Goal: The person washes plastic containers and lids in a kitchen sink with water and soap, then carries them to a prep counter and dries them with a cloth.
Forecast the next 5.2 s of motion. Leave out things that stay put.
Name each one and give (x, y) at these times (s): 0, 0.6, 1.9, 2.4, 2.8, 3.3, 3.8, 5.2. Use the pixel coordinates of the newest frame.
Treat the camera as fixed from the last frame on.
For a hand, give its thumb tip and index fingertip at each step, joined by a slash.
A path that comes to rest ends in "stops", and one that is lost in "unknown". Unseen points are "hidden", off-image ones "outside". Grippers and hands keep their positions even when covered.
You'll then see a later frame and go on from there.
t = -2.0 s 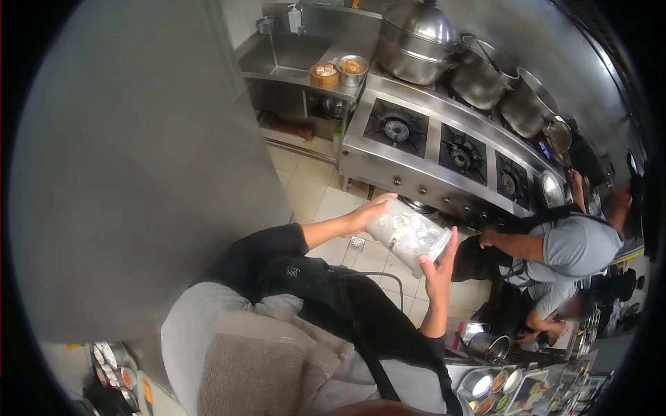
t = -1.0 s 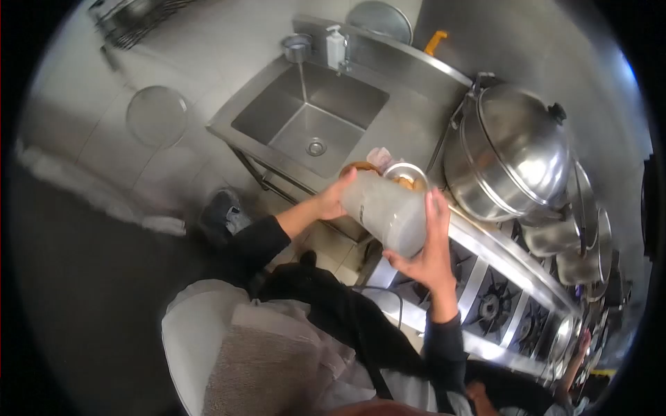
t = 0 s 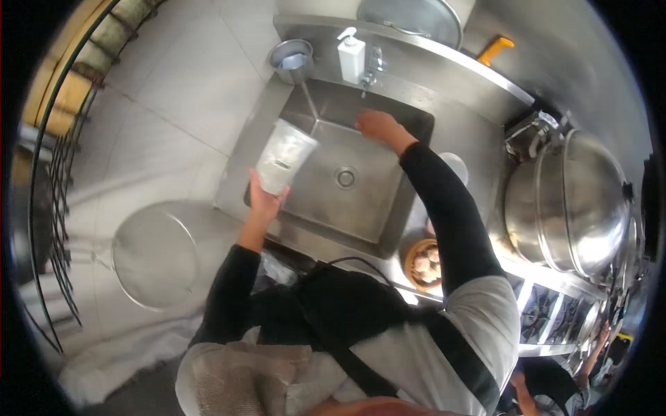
clear plastic container: (284, 156) (378, 133) hidden hidden (317, 169) stops
small steel bowl: (292, 60) (292, 60) (382, 137) (374, 123) (365, 127) (368, 133) (318, 96) (291, 58)
blue sponge: (293, 62) (293, 62) (376, 135) (364, 126) (355, 123) (366, 125) (314, 100) (290, 58)
white soap pump bottle: (352, 59) (352, 59) (352, 59) (352, 59) (352, 59) (352, 59) (352, 59) (318, 49)
left hand: (251, 171)/(272, 165) (381, 121)/(374, 92) (371, 123)/(370, 120) (354, 122)/(351, 122) (349, 131)/(345, 129) (352, 138)/(349, 136) (298, 102)/(296, 101) (285, 26)/(292, 35)
right hand: (356, 129)/(360, 124) (349, 73)/(343, 70) (370, 92)/(368, 95) (369, 135)/(360, 123) (355, 136)/(359, 114) (365, 126)/(364, 119) (359, 86)/(356, 90) (310, 60)/(335, 42)

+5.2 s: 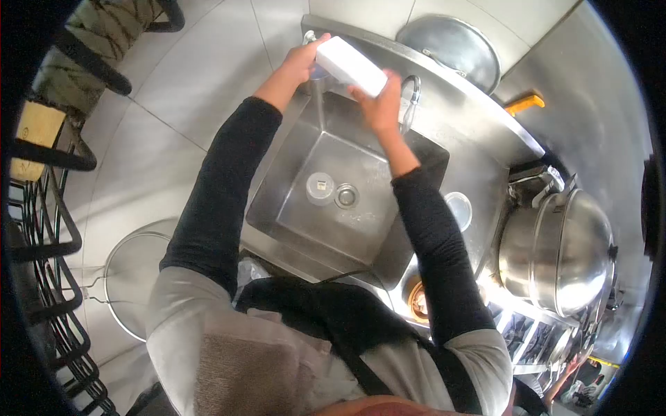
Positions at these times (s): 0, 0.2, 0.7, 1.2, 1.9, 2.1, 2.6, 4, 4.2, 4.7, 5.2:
white soap pump bottle: (351, 67) (347, 40) (326, 19) (332, 22) (395, 152) (395, 152) (396, 144) (330, 15) (344, 83) (361, 144) (360, 151)
left hand: (324, 33)/(327, 45) (303, 29)/(308, 39) (296, 39)/(302, 49) (289, 33)/(302, 39) (408, 110)/(411, 115) (407, 109)/(410, 111) (398, 97)/(395, 91) (292, 46)/(300, 48) (304, 50)/(313, 54) (353, 104)/(349, 97) (355, 120)/(354, 117)
right hand: (352, 85)/(384, 71) (354, 51)/(377, 24) (339, 16)/outside (354, 18)/outside (381, 178)/(402, 169) (382, 177)/(403, 166) (388, 171)/(412, 160) (337, 14)/outside (359, 100)/(385, 90) (398, 163)/(383, 157) (385, 165)/(368, 165)

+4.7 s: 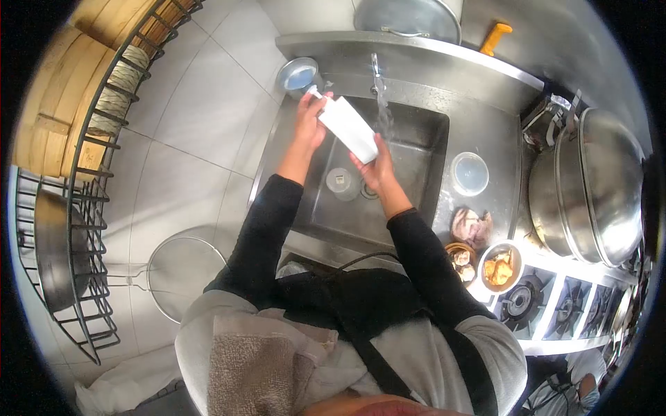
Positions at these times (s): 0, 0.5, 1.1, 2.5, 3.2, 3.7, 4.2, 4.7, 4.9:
clear plastic container: (341, 183) (341, 183) (341, 183) (311, 166) (334, 209) (334, 209) hidden hidden hidden
small steel bowl: (300, 78) (300, 78) (300, 78) (300, 78) (308, 92) (397, 128) (378, 129) (363, 147) (366, 150)
blue sponge: (300, 79) (300, 79) (300, 79) hidden (309, 93) (396, 130) (370, 135) (357, 149) (364, 151)
white soap pump bottle: (348, 129) (352, 136) (346, 78) (344, 68) stops
left hand: (318, 96)/(317, 92) (326, 109)/(329, 107) (343, 53)/(327, 46) (303, 174)/(286, 149) (316, 157)/(306, 150) (378, 125)/(377, 121) (358, 134)/(355, 128) (348, 153)/(344, 150) (352, 155)/(348, 152)
right hand: (378, 134)/(366, 134) (374, 142)/(358, 145) (377, 105)/(375, 106) (292, 75)/(291, 70) (316, 100)/(321, 101) (413, 138)/(421, 141) (375, 139)/(361, 128) (358, 154)/(350, 141) (368, 154)/(359, 146)

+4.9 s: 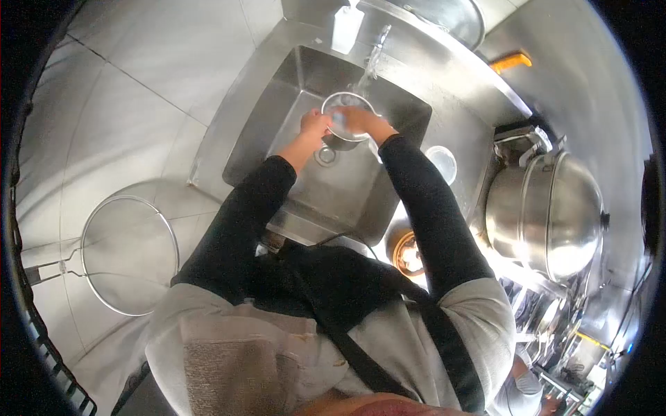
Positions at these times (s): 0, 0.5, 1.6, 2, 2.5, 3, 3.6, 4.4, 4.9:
clear plastic container: hidden hidden (293, 176) (328, 109) (376, 97) (343, 97) (333, 104) (339, 136) (341, 97)
small steel bowl: (347, 119) (354, 116) (290, 25) stops
blue sponge: (338, 119) (345, 116) (361, 101) (372, 97) (378, 102) (343, 65) (336, 133) (358, 119) (334, 97)
left hand: (331, 121)/(327, 116) (337, 122)/(331, 116) (294, 188)/(303, 163) (309, 109)/(306, 94) (371, 84)/(367, 82) (329, 80)/(328, 74) (331, 96)/(340, 84) (344, 119)/(347, 109) (330, 98)/(327, 84)
right hand: (344, 123)/(335, 112) (346, 130)/(343, 110) (357, 87)/(356, 79) (355, 101)/(365, 97) (367, 110)/(379, 93) (346, 79)/(352, 71) (336, 126)/(340, 120) (354, 127)/(361, 126) (326, 104)/(330, 94)

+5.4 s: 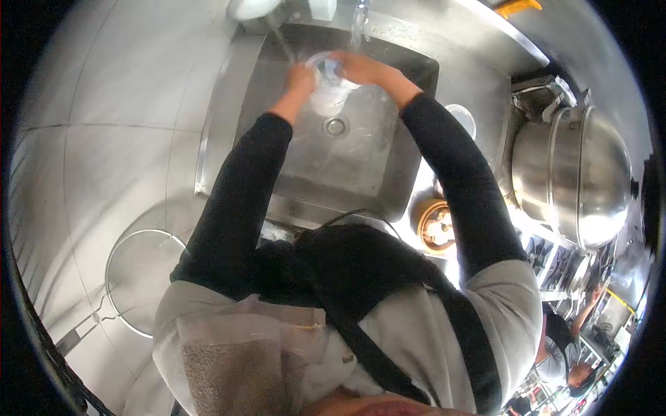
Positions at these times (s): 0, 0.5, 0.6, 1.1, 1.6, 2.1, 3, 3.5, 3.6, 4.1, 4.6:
clear plastic container: (330, 85) (304, 93) (299, 93) (338, 66) (336, 76) (364, 73) (339, 98) (347, 101) (344, 105) (335, 112) (318, 109)
blue sponge: (331, 71) (328, 68) (327, 68) (325, 65) (383, 46) (385, 64) (347, 117) (371, 109) (352, 123) (351, 90) (363, 97)
left hand: (314, 74)/(313, 72) (268, 110)/(273, 107) (268, 106)/(272, 104) (320, 70)/(313, 52) (327, 59)/(330, 51) (354, 53)/(363, 46) (321, 99)/(314, 95) (332, 95)/(333, 81) (328, 100)/(324, 87) (336, 119)/(336, 107) (293, 113)/(300, 107)
right hand: (336, 66)/(329, 56) (354, 66)/(344, 62) (339, 86)/(333, 83) (320, 66)/(325, 61) (382, 54)/(388, 38) (378, 66)/(390, 61) (326, 117)/(335, 111) (360, 107)/(368, 106) (346, 114)/(347, 118) (340, 96)/(354, 81) (360, 96)/(359, 94)

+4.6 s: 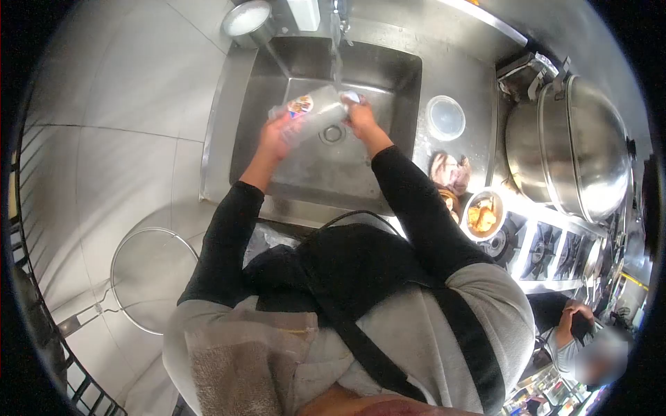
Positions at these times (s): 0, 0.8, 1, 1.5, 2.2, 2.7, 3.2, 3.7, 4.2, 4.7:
clear plastic container: (309, 112) (335, 86) (316, 130) (308, 148) (298, 172) stops
round translucent plastic lid: (444, 118) (444, 118) (445, 118) (390, 102) (294, 83) (292, 90) (319, 101) (328, 99) (315, 90) (324, 89)
blue sponge: (351, 98) (401, 77) (384, 78) (347, 81) (296, 89) (299, 88) (319, 78) (313, 68) (320, 105) (318, 96)
left hand: (287, 117)/(293, 112) (340, 94)/(340, 87) (323, 147)/(320, 143) (386, 94)/(385, 91) (283, 80)/(294, 79) (280, 69)/(306, 61) (286, 78)/(321, 75) (292, 76)/(324, 71) (282, 70)/(313, 65) (294, 70)/(317, 63)
right hand: (347, 97)/(347, 95) (383, 84)/(404, 74) (443, 123)/(459, 101) (384, 100)/(397, 77) (295, 96)/(301, 82) (296, 103)/(294, 78) (314, 91)/(321, 74) (310, 80)/(313, 67) (324, 106)/(314, 99) (321, 104)/(317, 100)

